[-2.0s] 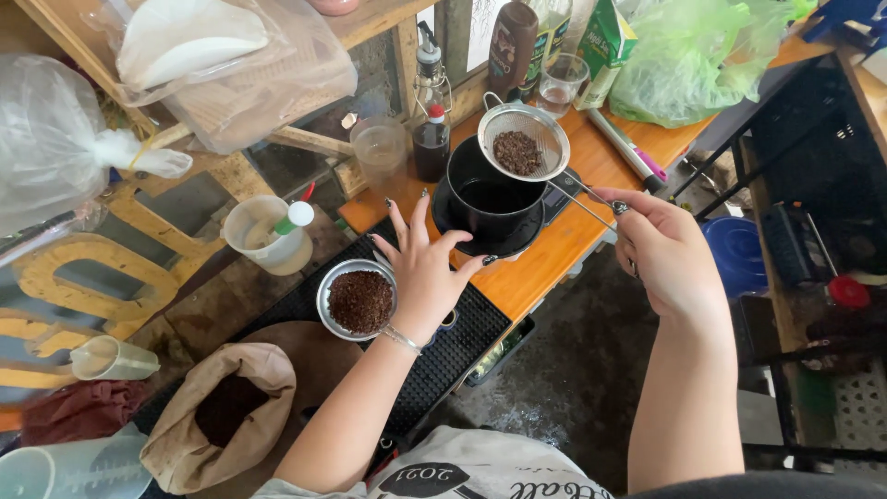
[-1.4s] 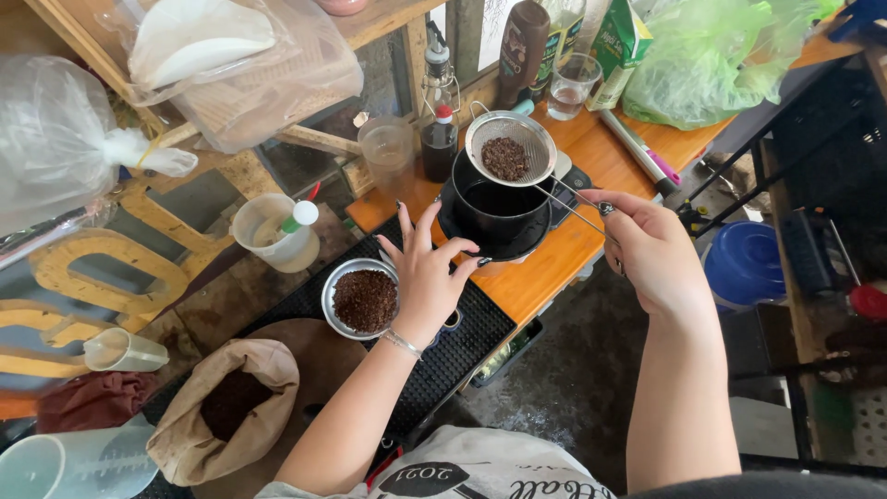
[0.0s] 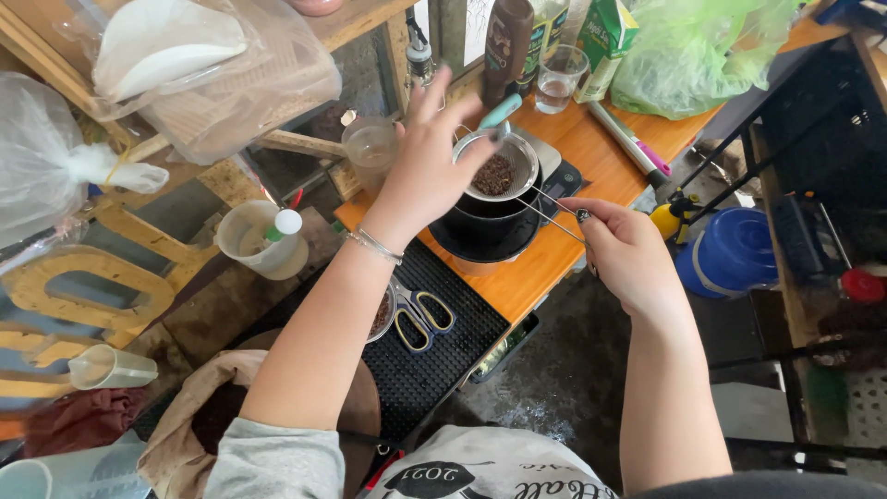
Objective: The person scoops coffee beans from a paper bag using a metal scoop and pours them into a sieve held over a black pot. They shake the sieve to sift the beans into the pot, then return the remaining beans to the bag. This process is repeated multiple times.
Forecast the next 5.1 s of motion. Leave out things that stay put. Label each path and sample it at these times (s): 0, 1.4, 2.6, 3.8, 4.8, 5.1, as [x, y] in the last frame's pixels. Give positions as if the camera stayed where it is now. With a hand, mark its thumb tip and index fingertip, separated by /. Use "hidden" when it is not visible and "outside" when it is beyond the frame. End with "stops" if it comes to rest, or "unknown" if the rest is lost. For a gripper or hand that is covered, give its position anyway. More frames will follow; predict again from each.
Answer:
metal mesh sieve with wire handle: [496, 166] [502, 151] [500, 158] [524, 146] [502, 167] [500, 165]
left hand: [497, 140]/[485, 105] [462, 74]/[429, 38] [466, 90]/[445, 58] [394, 259]/[415, 269] [467, 164]/[472, 165] [475, 106]/[442, 61]
right hand: [593, 229]/[555, 209] [594, 228]/[557, 201] [603, 228]/[561, 198] [628, 223]/[593, 190] [600, 227]/[579, 207] [602, 232]/[563, 205]

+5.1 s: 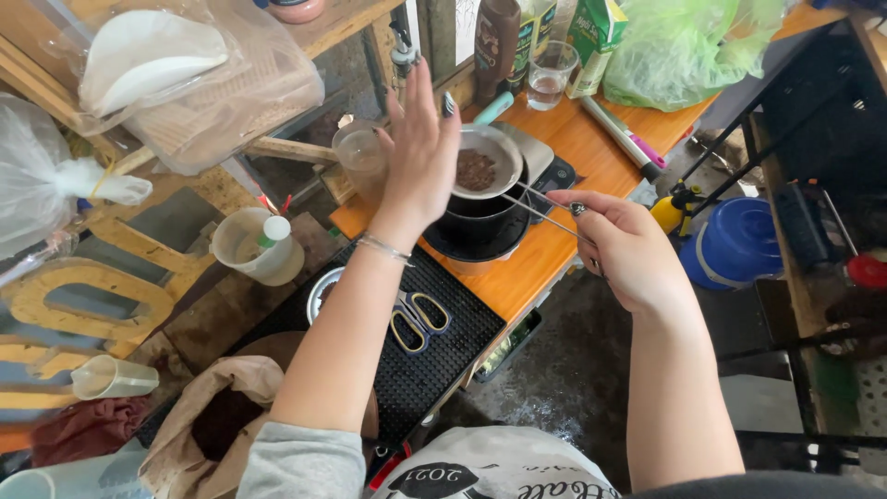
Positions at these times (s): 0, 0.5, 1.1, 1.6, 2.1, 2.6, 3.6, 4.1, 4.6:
left hand: [450, 104]/[420, 62] [457, 117]/[423, 70] [449, 122]/[418, 70] [446, 113]/[415, 59] [441, 109]/[423, 60] [435, 108]/[419, 60] [432, 106]/[416, 65] [442, 114]/[424, 62] [444, 111]/[426, 63]
right hand: [585, 225]/[547, 200] [595, 215]/[555, 193] [587, 221]/[548, 206] [590, 207]/[552, 191] [575, 214]/[545, 194] [582, 208]/[552, 189] [576, 212]/[545, 193] [584, 213]/[555, 191] [596, 207]/[559, 191]

